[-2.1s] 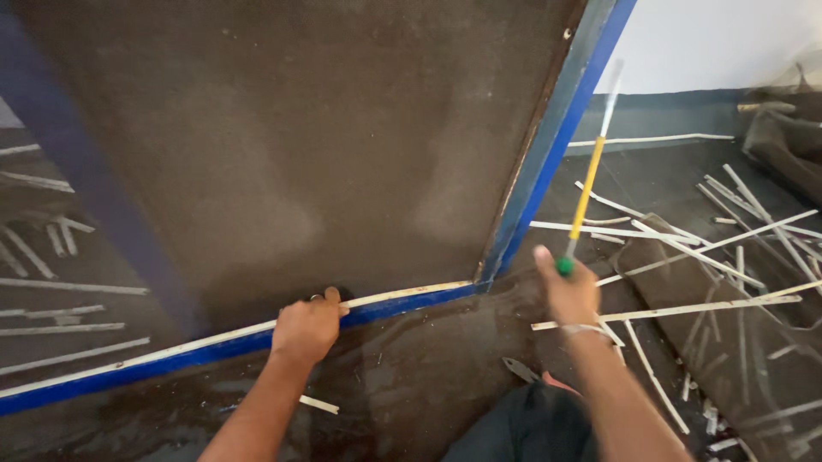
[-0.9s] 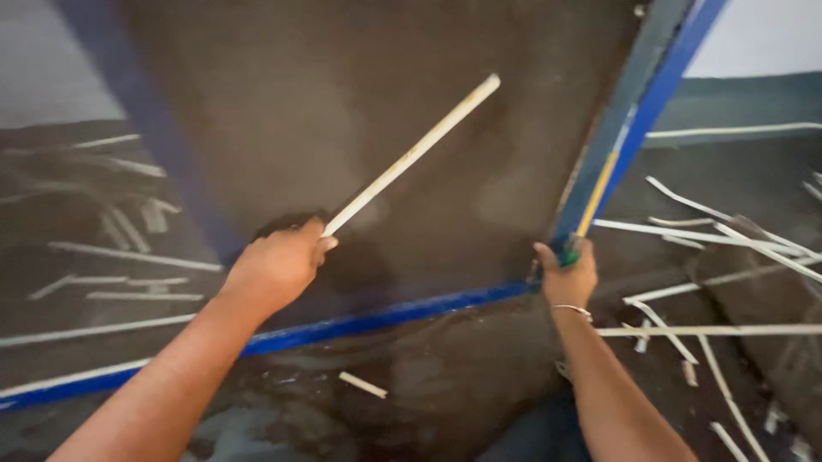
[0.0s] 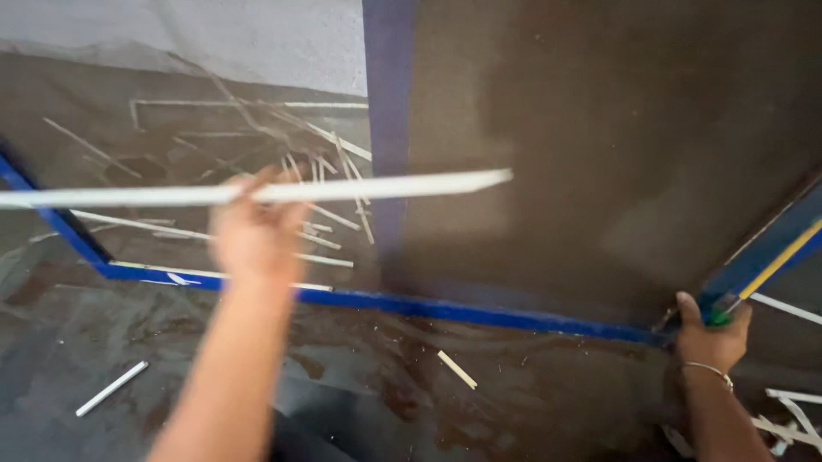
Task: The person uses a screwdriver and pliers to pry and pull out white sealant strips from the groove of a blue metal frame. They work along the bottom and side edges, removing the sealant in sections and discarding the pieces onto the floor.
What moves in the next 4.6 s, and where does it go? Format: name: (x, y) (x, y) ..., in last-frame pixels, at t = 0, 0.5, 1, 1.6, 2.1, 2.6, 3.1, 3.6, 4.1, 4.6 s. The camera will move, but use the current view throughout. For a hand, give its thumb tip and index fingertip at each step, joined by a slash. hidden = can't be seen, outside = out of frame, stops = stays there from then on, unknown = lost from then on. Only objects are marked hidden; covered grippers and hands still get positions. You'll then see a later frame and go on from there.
green and yellow screwdriver: (780, 261) (796, 256) outside outside (339, 254) (228, 267) (266, 278) (375, 278) (447, 260) (454, 253)
red-handled pliers: (677, 440) (677, 440) (677, 440) (677, 440) (694, 450) (656, 411) (617, 371) (528, 353) (526, 360) (528, 359)
blue metal frame with mesh: (398, 148) (414, 151) (483, 154) (494, 164) (496, 167) (488, 167) (557, 169) (545, 187) stops
long white sealant strip: (238, 194) outside stops
left hand: (248, 180)/(252, 170) (433, 331)/(400, 316) (418, 298)/(399, 293) (530, 362)/(505, 313) (349, 224)/(357, 225) (207, 214)/(200, 204) (268, 227)/(272, 219) (371, 223)/(361, 237) (456, 212)/(438, 243) (471, 213)/(461, 219)
right hand: (678, 293)/(721, 297) (686, 295)/(737, 292) (810, 338)/outside (787, 387)/(748, 366) (670, 420)/(691, 398) (669, 435)/(685, 417) (619, 339)/(612, 338) (526, 370)/(527, 341) (523, 376)/(526, 371) (525, 374)/(528, 363)

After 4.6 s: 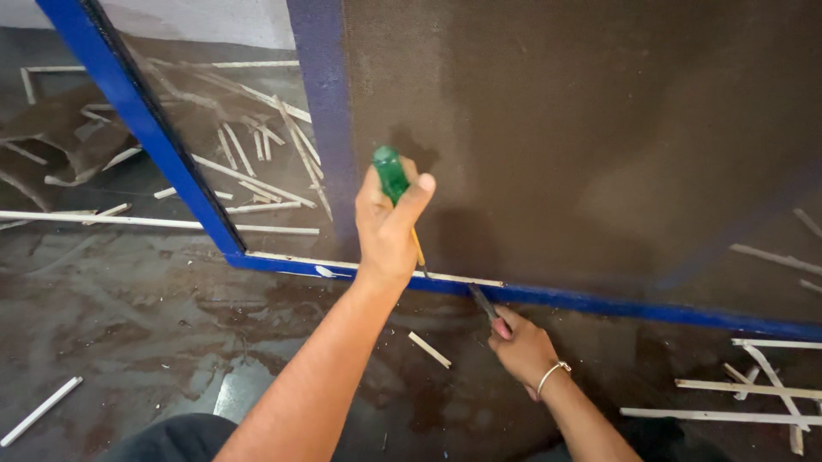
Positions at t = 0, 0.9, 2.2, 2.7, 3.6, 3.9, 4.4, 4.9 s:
green and yellow screwdriver: (410, 225) (461, 223) (453, 210) (416, 228) (452, 280) (452, 249) (452, 272) (463, 378)
red-handled pliers: (498, 325) (542, 135) (543, 365) stops
blue metal frame with mesh: (507, 141) (507, 141) (507, 141) (489, 135) (479, 108) (510, 92) (489, 123) (502, 123)
left hand: (425, 178)/(415, 184) (467, 246)/(462, 236) (462, 225)/(472, 212) (387, 279)/(373, 251) (394, 281)/(376, 247) (288, 207)/(250, 218) (261, 186)/(216, 193) (264, 192)/(219, 198)
right hand: (496, 339)/(499, 327) (552, 164)/(542, 104) (470, 183)/(471, 148) (403, 195)/(413, 178) (470, 284)/(478, 258) (475, 219)/(482, 203) (477, 277)/(483, 254) (447, 418)/(450, 390)

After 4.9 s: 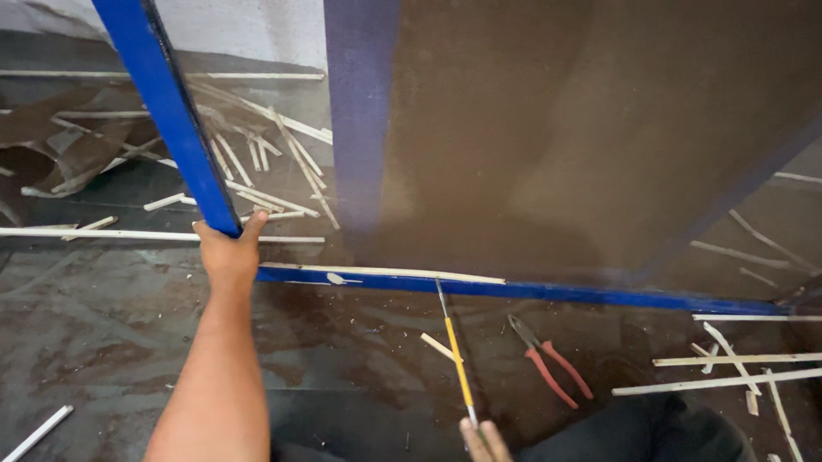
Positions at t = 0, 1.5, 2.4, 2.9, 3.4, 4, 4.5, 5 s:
green and yellow screwdriver: (462, 379) (487, 290) (472, 294) (451, 283) (441, 284) (419, 270) (389, 280) (344, 246)
blue metal frame with mesh: (514, 141) (486, 144) (491, 148) (497, 139) (487, 139) (489, 139) (477, 136) (496, 129)
left hand: (269, 205)/(220, 213) (264, 209)/(212, 215) (286, 225)/(245, 231) (288, 222)/(254, 230) (289, 220)/(256, 229) (290, 219)/(259, 228) (292, 220)/(258, 229) (292, 214)/(261, 223)
right hand: (450, 418)/(450, 391) (522, 309)/(496, 284) (512, 317)/(483, 290) (485, 300)/(454, 276) (482, 299)/(452, 277) (457, 283)/(432, 266) (414, 286)/(396, 275) (347, 233)/(354, 234)

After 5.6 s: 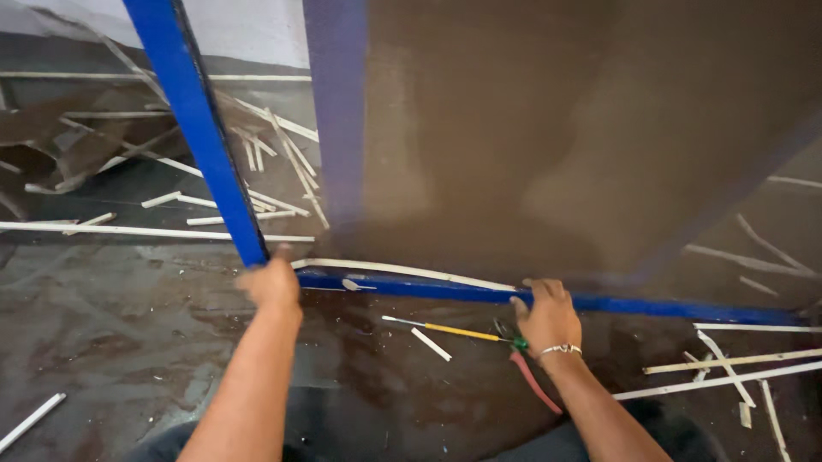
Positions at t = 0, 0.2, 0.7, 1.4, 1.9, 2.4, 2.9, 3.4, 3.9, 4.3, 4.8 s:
blue metal frame with mesh: (520, 148) (508, 153) (498, 151) (505, 148) (504, 143) (505, 145) (502, 137) (508, 129) (520, 141) stops
bent white sealant strip: (408, 271) (394, 270) (399, 272) (387, 269) (387, 272) (382, 271) (387, 271) (383, 262) (448, 208) (673, 271) (362, 228)
left hand: (287, 241)/(267, 257) (341, 254)/(348, 263) (351, 253)/(351, 258) (342, 250)/(349, 258) (403, 257)/(415, 272) (365, 247)/(372, 257) (301, 244)/(313, 246) (323, 224)/(322, 226) (470, 245)/(476, 227) (608, 294)/(629, 267) (406, 245)/(402, 232)
right hand: (514, 304)/(525, 288) (518, 303)/(528, 289) (518, 301)/(529, 295) (514, 303)/(524, 297) (514, 304)/(526, 295) (511, 302)/(520, 292) (514, 300)/(523, 292) (512, 297)/(524, 290) (508, 293)/(520, 284) (503, 290)/(513, 276) (501, 298)/(511, 287)

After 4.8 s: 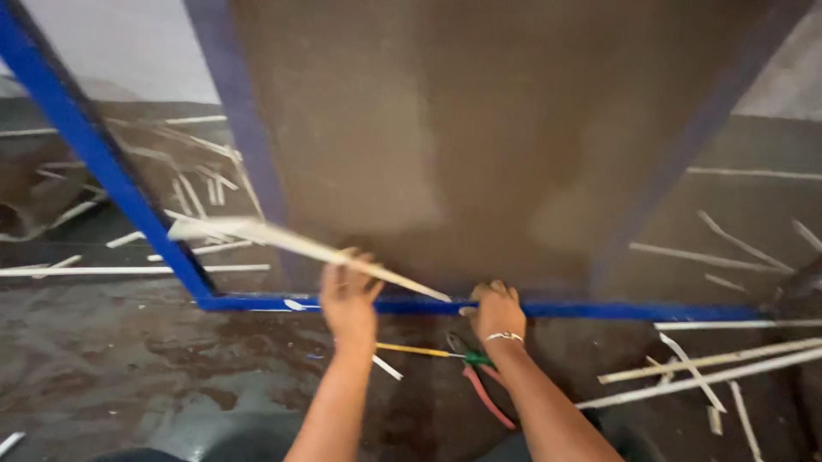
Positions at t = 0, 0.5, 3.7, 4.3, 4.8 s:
green and yellow screwdriver: (414, 350) (414, 350) (414, 350) (421, 351) (375, 312)
red-handled pliers: (477, 375) (477, 375) (477, 375) (482, 382) (516, 318)
blue metal frame with mesh: (462, 154) (463, 154) (382, 150) (383, 158) (383, 158)
bent white sealant strip: (315, 250) (563, 203) hidden hidden hidden
left hand: (356, 263)/(353, 251) (425, 304)/(417, 288) (197, 216)/(145, 207) (416, 366)/(405, 313) (409, 300)/(407, 283)
right hand: (464, 311)/(473, 299) (487, 269)/(492, 265) (758, 38)/(793, 22) (477, 375)/(483, 338) (506, 318)/(504, 309)

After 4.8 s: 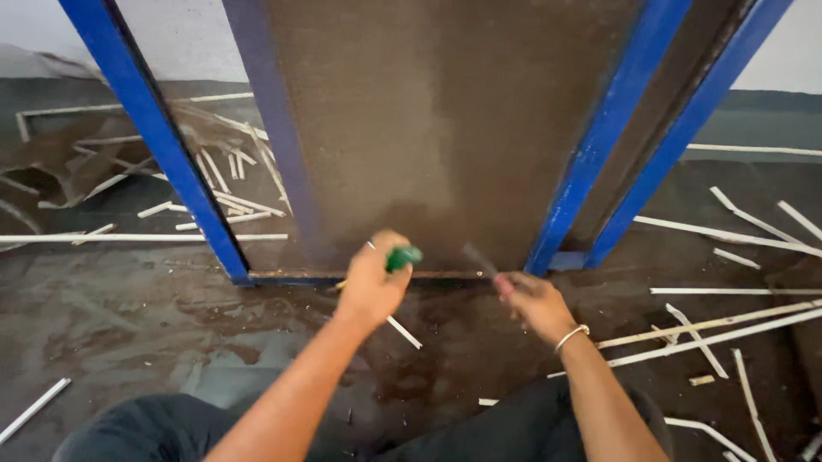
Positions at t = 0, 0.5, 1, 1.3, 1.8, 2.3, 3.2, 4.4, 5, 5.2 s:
green and yellow screwdriver: (372, 271) (434, 235) (453, 228) (486, 231) (489, 224) (474, 223) (474, 235) (448, 213) (472, 272) (486, 216)
red-handled pliers: (505, 281) (525, 264) (525, 262) (563, 242) (723, 145) (549, 179) (595, 329) (562, 296) stops
blue metal frame with mesh: (379, 135) (379, 135) (379, 135) (379, 135) (379, 135) (379, 135) (379, 135) (385, 155) (385, 149) (383, 143)
left hand: (407, 266)/(404, 250) (430, 185)/(412, 216) (449, 178)/(432, 207) (512, 219)/(486, 239) (527, 218)/(507, 229) (515, 203)/(503, 212) (473, 273)/(469, 256) (448, 289)/(435, 258) (448, 288)/(438, 256) (440, 279)/(439, 258)
right hand: (501, 288)/(499, 280) (529, 277)/(511, 259) (530, 276)/(512, 261) (554, 254)/(563, 239) (576, 168)/(612, 149) (548, 199)/(560, 170) (577, 331)/(587, 296) (461, 223)/(479, 207) (515, 315)/(531, 297) (509, 195)/(526, 181)

